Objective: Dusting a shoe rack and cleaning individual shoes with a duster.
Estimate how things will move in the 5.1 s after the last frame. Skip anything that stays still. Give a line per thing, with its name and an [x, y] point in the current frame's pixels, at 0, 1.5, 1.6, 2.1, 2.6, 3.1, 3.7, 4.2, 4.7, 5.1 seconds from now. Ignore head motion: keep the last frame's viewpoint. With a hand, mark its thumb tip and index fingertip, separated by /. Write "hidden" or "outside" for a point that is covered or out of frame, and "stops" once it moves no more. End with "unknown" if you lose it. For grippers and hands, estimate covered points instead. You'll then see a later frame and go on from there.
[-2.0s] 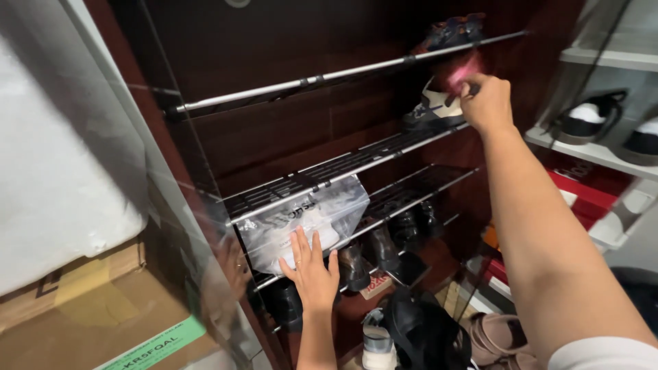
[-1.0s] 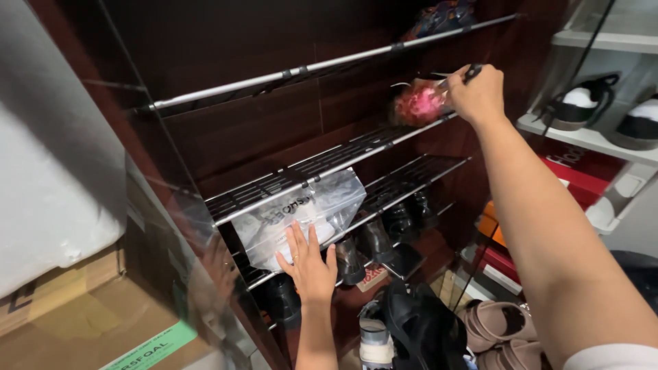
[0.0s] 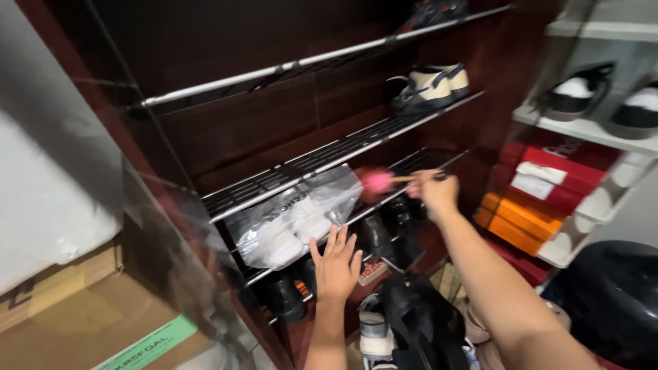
pink and brown feather duster: [376, 182] [476, 128] [468, 142] [411, 146] [427, 145] [395, 203] [447, 182] [441, 178] [427, 190] [420, 193]
clear plastic bag of white shoes: [294, 217] [297, 220] [296, 219] [293, 214] [297, 216] [300, 219] [345, 192] [363, 179] [287, 211] [290, 216]
left hand: [358, 251]/[352, 235] [347, 245]/[342, 233] [338, 243]/[332, 234] [302, 247]/[259, 237] [305, 250]/[265, 234] [292, 240]/[237, 243] [333, 200]/[320, 203] [338, 189]/[326, 193] [268, 218]/[222, 222] [322, 234]/[295, 211]
right hand: [422, 171]/[415, 173] [455, 165]/[459, 157] [451, 165]/[453, 159] [423, 165]/[422, 159] [444, 158]/[436, 158] [438, 234]/[434, 227] [453, 240]/[454, 229] [454, 232]/[454, 221] [441, 232]/[441, 225] [435, 236]/[436, 229]

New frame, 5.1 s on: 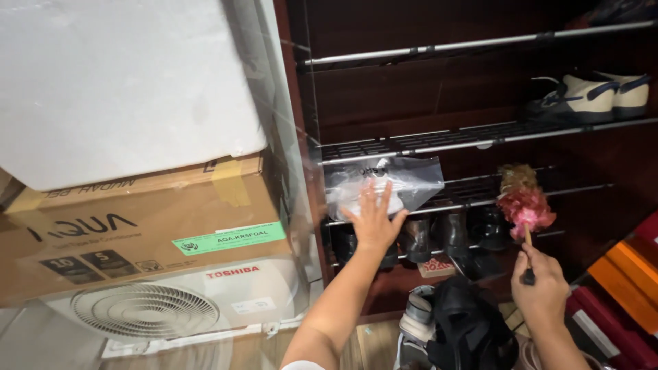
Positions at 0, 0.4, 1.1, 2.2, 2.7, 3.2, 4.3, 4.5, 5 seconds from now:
pink and brown feather duster: [523, 205] [519, 205] [515, 210] [496, 317] [539, 314] [603, 329] outside outside outside
dusty pink clog with charms: [534, 354] [534, 354] [534, 354] [534, 354] [534, 354] [534, 354] [534, 354] [534, 354] outside
left hand: [404, 210]/[387, 181] [403, 204]/[382, 175] [366, 167]/[347, 172] [458, 310]/[453, 308] [491, 339]/[487, 340] outside [498, 351]/[479, 330] outside outside/[562, 363]
right hand: [522, 253]/[526, 247] [520, 255]/[523, 246] [527, 266]/[528, 256] outside outside outside outside outside outside

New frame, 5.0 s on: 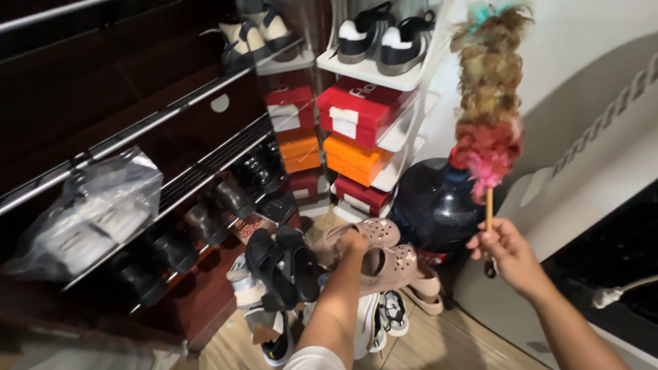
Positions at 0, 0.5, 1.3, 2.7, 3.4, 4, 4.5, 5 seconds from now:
pink and brown feather duster: [489, 128] [444, 158] [471, 156] [476, 164] [421, 235] [446, 201] [444, 194] [397, 195]
dusty pink clog with charms: [365, 234] [363, 231] [359, 215] [343, 252] [321, 239] [333, 212] [364, 231] [370, 208]
left hand: [366, 233]/[354, 235] [367, 231]/[359, 233] [355, 217]/[355, 219] [369, 247]/[371, 226] [393, 242]/[384, 244] [398, 213]/[388, 219] [308, 217]/[370, 187] [331, 183]/[357, 157]
right hand: [484, 233]/[479, 228] [487, 239]/[481, 238] [500, 237]/[485, 228] [543, 271]/[537, 257] [542, 312]/[536, 295] [536, 277]/[536, 264] [531, 277]/[530, 264] [467, 269]/[458, 260]

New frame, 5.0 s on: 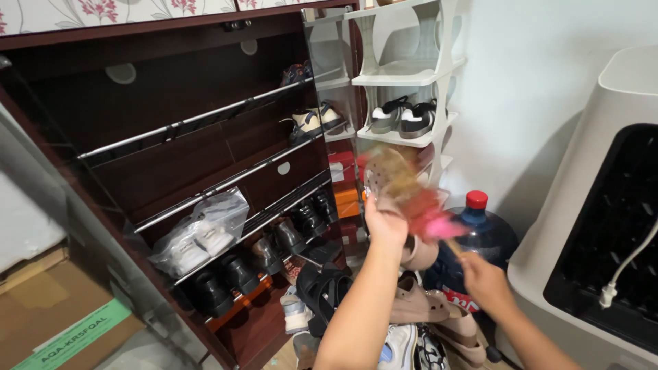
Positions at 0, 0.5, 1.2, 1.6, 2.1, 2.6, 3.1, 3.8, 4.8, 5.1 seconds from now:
pink and brown feather duster: [416, 206] [438, 186] [462, 182] [442, 190] [436, 188] [451, 204] [451, 194] [475, 191] [468, 152] [453, 146]
dusty pink clog with charms: [396, 206] [390, 161] [425, 211] [392, 200] [383, 202] [385, 195] [389, 191] [397, 201] [470, 227] [458, 223]
left hand: [370, 192]/[387, 177] [376, 167]/[389, 147] [408, 209]/[426, 205] [380, 208]/[389, 201] [363, 197]/[382, 193] [376, 181]/[391, 173] [371, 198]/[379, 180] [369, 208]/[391, 195] [438, 223]/[431, 221] [413, 192]/[411, 187]
right hand: [472, 256]/[467, 253] [477, 250]/[474, 248] [459, 242]/[449, 237] [476, 246]/[475, 232] [472, 253]/[470, 245] [498, 260]/[496, 248] [478, 259]/[469, 255] [484, 252]/[473, 257] [511, 246]/[467, 245] [502, 236]/[453, 236]

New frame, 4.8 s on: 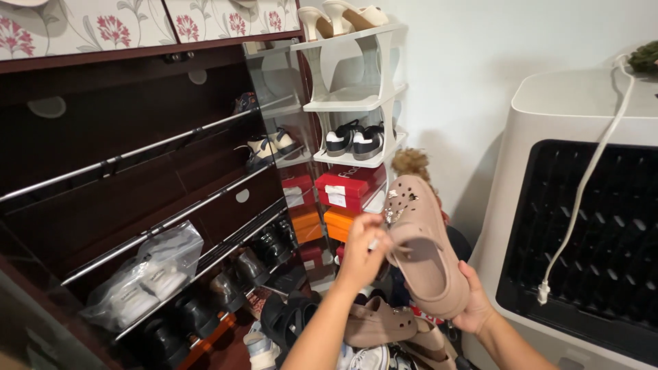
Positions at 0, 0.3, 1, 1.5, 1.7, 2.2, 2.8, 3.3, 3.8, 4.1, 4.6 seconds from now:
pink and brown feather duster: [416, 173] [401, 169] [414, 201] [425, 191] [428, 226] [409, 258] [397, 250] [392, 252] [396, 257] [380, 261] [395, 263]
dusty pink clog with charms: [425, 245] [414, 242] [393, 258] [368, 255] [345, 251] [353, 253] [341, 246] [343, 244] [333, 245] [327, 247] [300, 247]
left hand: [394, 244]/[388, 243] [369, 216]/[368, 211] [354, 257]/[385, 247] [351, 259]/[369, 249] [329, 257]/[346, 246] [339, 264]/[346, 251] [321, 253]/[342, 242] [331, 254]/[340, 243] [311, 256]/[335, 241] [306, 256]/[330, 241] [279, 259]/[300, 243]
right hand: [464, 259]/[426, 261] [454, 250]/[412, 254] [431, 258]/[428, 260] [465, 248]/[460, 239] [485, 256]/[483, 249] [451, 270]/[455, 269] [443, 268]/[439, 267] [424, 272]/[425, 272] [443, 274]/[441, 269] [420, 279]/[420, 276] [448, 269]/[454, 262]

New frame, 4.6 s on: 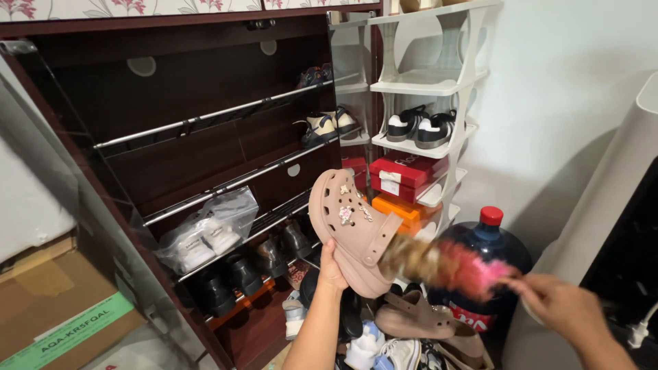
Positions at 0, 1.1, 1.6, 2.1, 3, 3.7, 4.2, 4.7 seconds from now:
pink and brown feather duster: [450, 266] [314, 218] [314, 220] [321, 262] [298, 169] [244, 117] [237, 114] [237, 118]
dusty pink clog with charms: [353, 231] [265, 238] [273, 245] [267, 247] [260, 204] [167, 92] [131, 80] [131, 85]
left hand: [332, 239]/[352, 227] [275, 244]/[245, 225] [256, 251]/[269, 237] [234, 251]/[256, 233] [301, 264]/[244, 220] [229, 135]/[192, 104] [181, 106]/[137, 72] [172, 100]/[120, 74]
right hand: [513, 285]/[521, 279] [346, 282]/[342, 276] [364, 266]/[361, 267] [344, 291]/[341, 301] [293, 228]/[288, 218] [281, 162]/[277, 147] [285, 156]/[282, 143] [287, 162]/[283, 150]

